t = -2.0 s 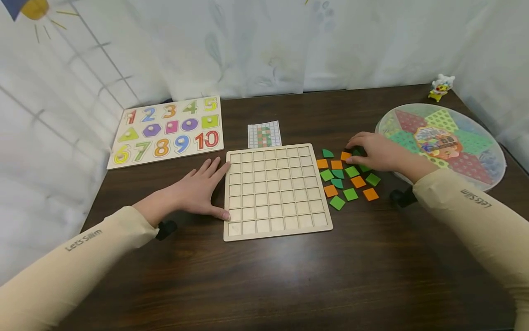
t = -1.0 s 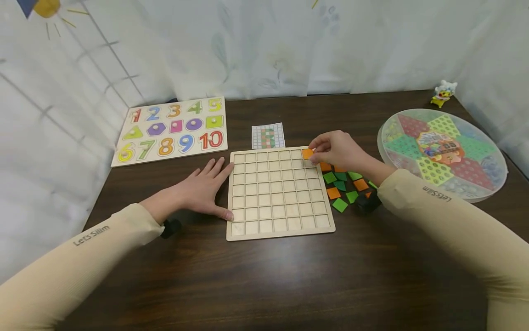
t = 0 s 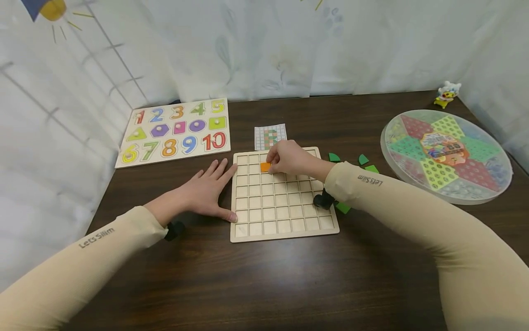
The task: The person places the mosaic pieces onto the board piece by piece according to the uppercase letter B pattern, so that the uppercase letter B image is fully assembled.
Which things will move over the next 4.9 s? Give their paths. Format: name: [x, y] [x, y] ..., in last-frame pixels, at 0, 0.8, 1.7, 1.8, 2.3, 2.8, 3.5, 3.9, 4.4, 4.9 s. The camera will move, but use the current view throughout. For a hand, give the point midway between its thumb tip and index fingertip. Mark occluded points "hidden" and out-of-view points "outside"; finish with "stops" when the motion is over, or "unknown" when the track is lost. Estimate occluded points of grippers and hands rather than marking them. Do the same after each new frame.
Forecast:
light green square tile: [372, 169] [372, 169] [372, 169] [372, 169] [372, 169] [370, 169] [350, 158] [311, 151] [297, 153] [281, 162]
right hand: [260, 169] [261, 163] [339, 155] [338, 159] [357, 157] [365, 169] [346, 158] [308, 152] [292, 154] [276, 163]

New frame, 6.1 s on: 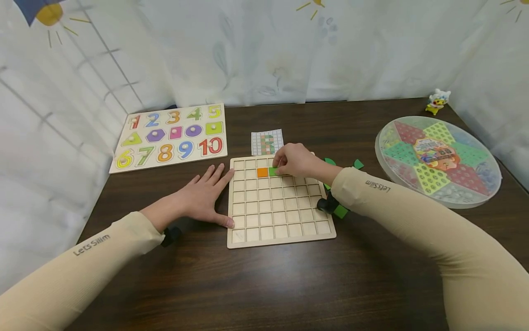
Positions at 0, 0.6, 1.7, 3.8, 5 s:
dark green quarter-circle tile: [329, 162] hidden [328, 161] [284, 170] [285, 171]
right hand: [267, 172] [295, 158] [320, 161] [276, 172] [280, 170]

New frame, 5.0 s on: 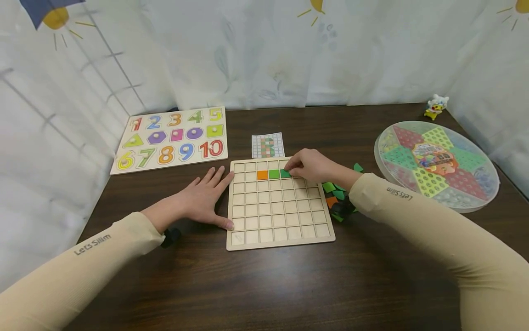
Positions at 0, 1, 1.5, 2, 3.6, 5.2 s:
orange square tile: [338, 177] [338, 177] [338, 177] [338, 176] [302, 176] [287, 183]
right hand: [280, 173] [330, 152] [339, 162] [332, 169] [297, 177] [280, 185]

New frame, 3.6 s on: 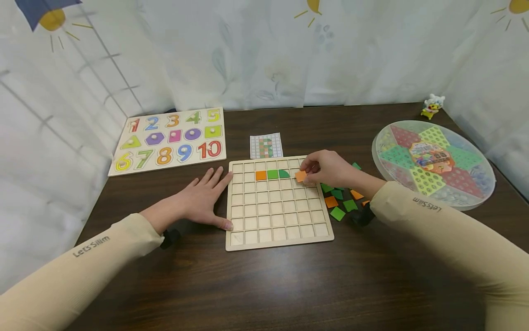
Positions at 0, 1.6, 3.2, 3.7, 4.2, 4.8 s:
orange square tile: [301, 176] [285, 183] stops
dark green quarter-circle tile: [356, 166] [356, 166] hidden [347, 166] [346, 166] [315, 169]
right hand: [296, 177] [279, 185] [346, 168] [341, 169] [338, 169] [305, 172]

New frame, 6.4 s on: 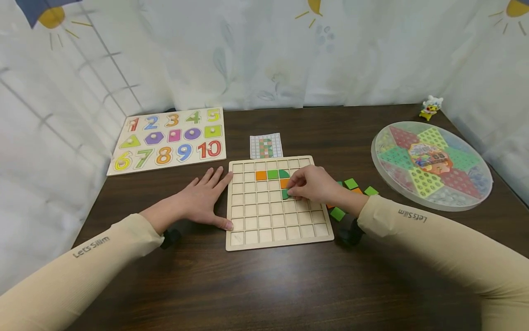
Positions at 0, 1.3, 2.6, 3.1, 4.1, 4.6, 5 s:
light green square tile: [327, 187] [327, 187] [326, 185] [322, 179] [281, 190] [275, 195] [275, 196]
right hand: [281, 194] [301, 178] [318, 188] [315, 181] [275, 192] [270, 198] [269, 199]

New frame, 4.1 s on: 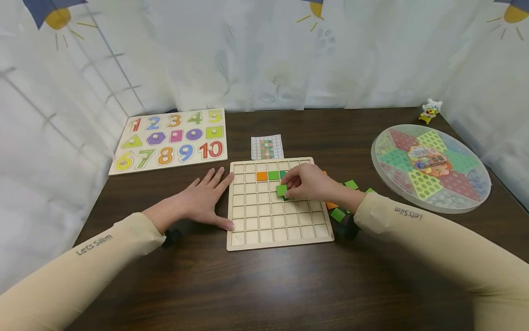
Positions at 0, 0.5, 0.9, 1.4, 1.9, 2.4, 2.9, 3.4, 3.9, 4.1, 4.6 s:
right hand: [276, 193] [270, 198] [270, 199] [270, 198] [297, 176] [323, 167] [317, 174] [319, 176] [323, 177] [325, 176] [338, 182]

